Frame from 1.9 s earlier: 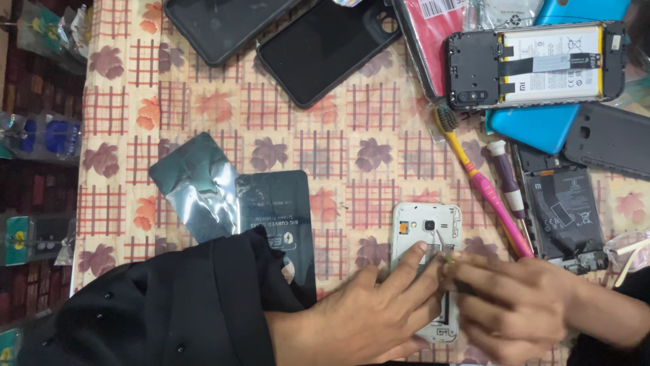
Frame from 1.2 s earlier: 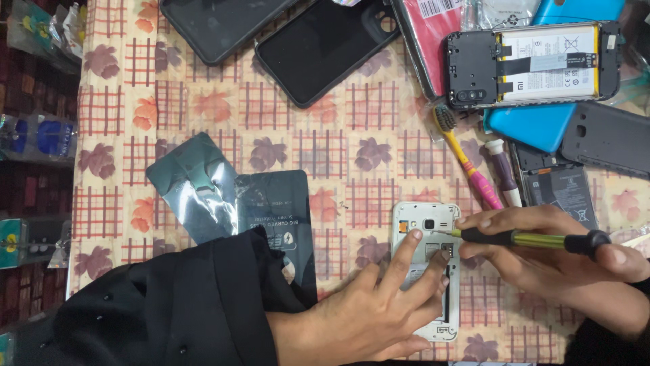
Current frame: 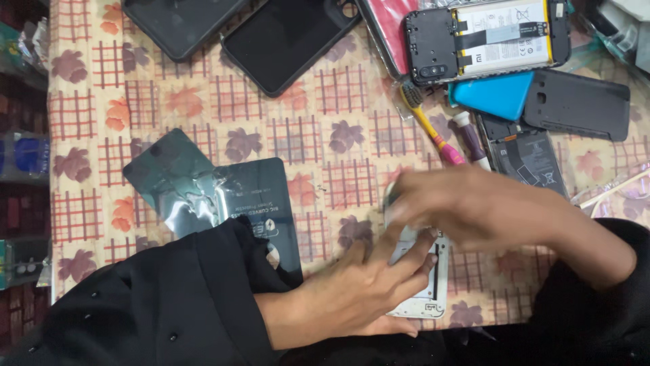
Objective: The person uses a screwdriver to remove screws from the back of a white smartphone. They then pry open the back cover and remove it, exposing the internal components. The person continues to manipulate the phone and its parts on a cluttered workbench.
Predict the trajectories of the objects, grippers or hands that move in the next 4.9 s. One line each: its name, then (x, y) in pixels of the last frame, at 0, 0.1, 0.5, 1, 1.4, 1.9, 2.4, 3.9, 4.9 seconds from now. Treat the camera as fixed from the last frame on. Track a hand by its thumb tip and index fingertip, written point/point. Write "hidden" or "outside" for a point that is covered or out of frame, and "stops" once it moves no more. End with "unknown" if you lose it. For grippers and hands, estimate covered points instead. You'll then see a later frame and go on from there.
green and black screwdriver: (447, 185) (441, 183) (464, 184) (451, 161) (481, 139) (460, 158) (447, 146) (553, 88) (471, 158)
left hand: (413, 329)/(414, 259) (414, 323)/(413, 259) (419, 320)/(411, 257) (415, 319)/(413, 254) (417, 325)/(415, 256) (417, 323)/(413, 254) (420, 329)/(415, 256) (414, 210)/(414, 200) (385, 223)/(380, 176)
right hand: (428, 230)/(395, 217) (429, 208)/(444, 166) (443, 210)/(496, 166) (432, 186)/(474, 126) (447, 171)/(503, 90) (437, 183)/(482, 120) (428, 172)/(466, 86) (512, 121)/(637, 35) (437, 171)/(511, 117)

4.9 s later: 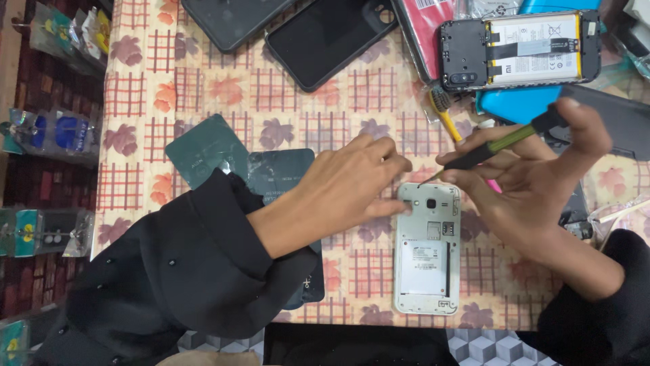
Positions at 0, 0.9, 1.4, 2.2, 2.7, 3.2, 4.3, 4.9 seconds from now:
green and black screwdriver: (493, 148) (455, 171) (443, 175) (455, 176) (446, 189) (451, 177) (453, 179) (491, 180)
left hand: (402, 213)/(400, 168) (401, 221)/(399, 183) (403, 220)/(403, 182) (403, 221)/(401, 183) (402, 222)/(404, 183) (403, 222)/(405, 183) (400, 223)/(402, 184) (392, 225)/(409, 180)
right hand: (457, 163)/(535, 105) (423, 188)/(479, 146) (427, 197)/(461, 160) (441, 185)/(477, 153) (423, 213)/(486, 182) (432, 191)/(474, 162) (434, 188)/(487, 167) (467, 202)/(532, 167)

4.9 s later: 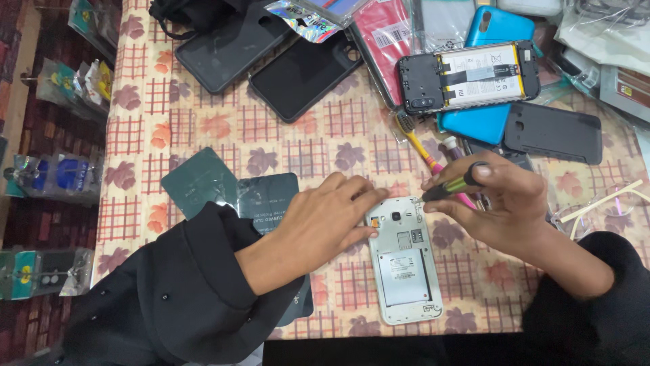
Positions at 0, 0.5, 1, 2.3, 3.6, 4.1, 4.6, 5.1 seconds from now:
green and black screwdriver: (451, 186) (444, 183) (441, 184) (441, 189) (450, 192) (462, 191) (425, 203) (420, 202)
left hand: (373, 236)/(384, 194) (373, 234)/(392, 206) (374, 234)/(391, 206) (387, 256)/(388, 202) (386, 256)/(387, 202) (386, 256)/(388, 199) (390, 262)/(380, 188) (389, 262)/(380, 191)
right hand: (436, 208)/(478, 171) (429, 205)/(465, 163) (431, 203)/(460, 166) (430, 221)/(465, 180) (439, 205)/(470, 179) (445, 205)/(489, 167) (410, 216)/(466, 191) (401, 217)/(450, 194)

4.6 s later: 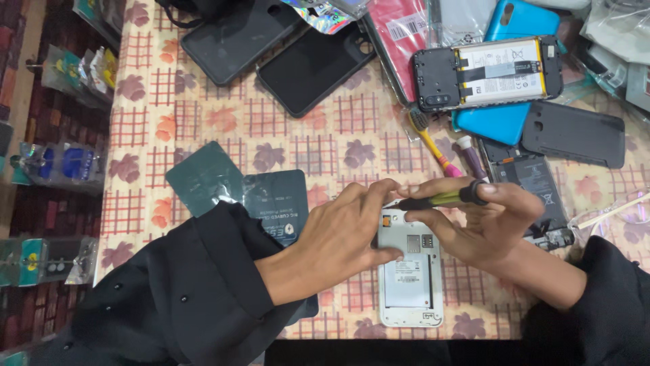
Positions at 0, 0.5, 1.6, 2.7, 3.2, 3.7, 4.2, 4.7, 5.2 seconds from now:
white smartphone: (410, 265) (410, 266) (409, 261) (414, 237) (410, 244) (408, 243) (412, 251) (415, 225) (418, 237)
green and black screwdriver: (437, 200) (432, 198) (405, 194) (462, 184) (468, 184) (451, 184) (468, 186) (487, 182) (472, 195)
left hand: (398, 259)/(391, 183) (397, 259)/(390, 186) (396, 257)/(379, 186) (396, 227)/(375, 162) (389, 212)/(391, 173) (385, 211)/(391, 178) (387, 215)/(397, 192) (393, 225)/(399, 211) (391, 230)/(398, 214)
right hand: (421, 213)/(482, 189) (411, 213)/(465, 192) (396, 212)/(422, 188) (427, 216)/(430, 143) (437, 200)/(444, 157) (430, 198)/(423, 192) (435, 208)/(426, 197) (454, 184)/(445, 168) (433, 225)/(432, 210)

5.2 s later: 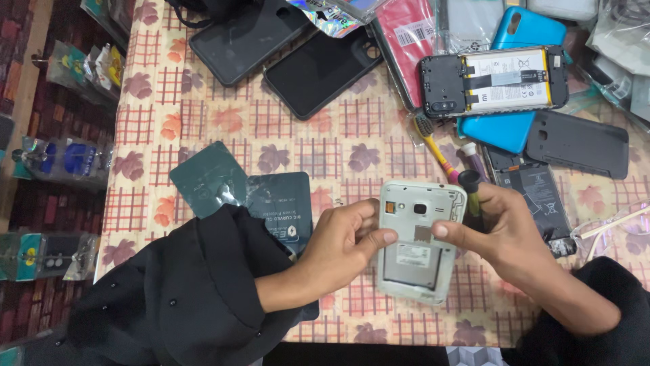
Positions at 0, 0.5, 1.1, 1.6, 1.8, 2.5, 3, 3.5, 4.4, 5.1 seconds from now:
white smartphone: (419, 243) (441, 225) (430, 230) (433, 228) (433, 228) (432, 238) (432, 239) (435, 234) (442, 236) (443, 256)
green and black screwdriver: (473, 203) (493, 248) (486, 255) (486, 255) (485, 257) (486, 273) (500, 273) (500, 269) (484, 282) (477, 322)
left hand: (394, 235)/(400, 219) (382, 195)/(376, 151) (383, 196)/(373, 164) (385, 190)/(383, 180) (384, 193)/(379, 184) (385, 215)/(394, 204) (385, 221)/(388, 216) (385, 190)/(384, 204) (403, 197)/(404, 175) (403, 223)/(378, 142)
right hand: (434, 232)/(434, 217) (446, 237)/(467, 218) (435, 244)/(457, 231) (435, 242)/(458, 231) (436, 242)/(458, 231) (435, 249)/(460, 238) (435, 262)/(459, 242) (437, 258)/(462, 235) (438, 259)/(465, 229) (441, 283)/(453, 261)

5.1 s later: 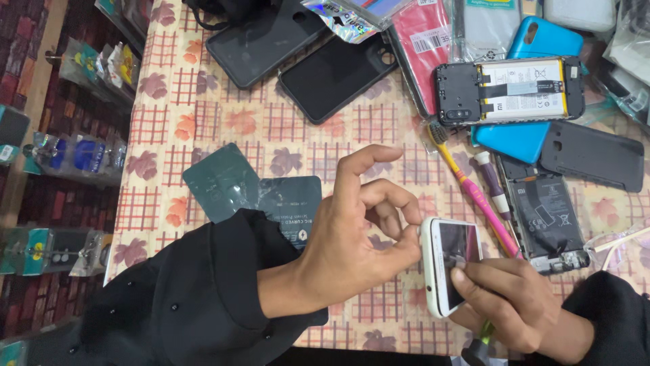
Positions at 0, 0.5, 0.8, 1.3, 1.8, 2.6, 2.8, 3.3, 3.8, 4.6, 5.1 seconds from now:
white smartphone: (454, 266) (447, 267) (448, 264) (452, 248) (467, 240) (466, 248) (464, 238) (446, 278) (425, 264) (421, 178) (425, 180)
green and black screwdriver: (485, 333) (482, 326) (476, 321) (475, 313) (496, 307) (512, 293) (517, 289) (494, 295) (487, 277) (431, 218) (436, 223)
left hand: (416, 232)/(393, 150) (414, 242)/(396, 199) (415, 240)/(399, 207) (401, 228)/(394, 190) (401, 221)/(405, 193) (371, 191)/(374, 172) (392, 210)/(400, 193) (420, 256)/(450, 227) (416, 244)/(421, 224) (352, 132)/(371, 97) (363, 150)/(375, 126)
right hand: (449, 292)/(462, 271) (442, 298)/(451, 273) (438, 291)/(454, 270) (449, 279)/(451, 261) (464, 273)/(464, 256) (463, 247)/(488, 230) (461, 250)/(489, 223) (436, 276)/(450, 240) (430, 275)/(431, 239) (416, 211)/(379, 178) (416, 208)/(383, 179)

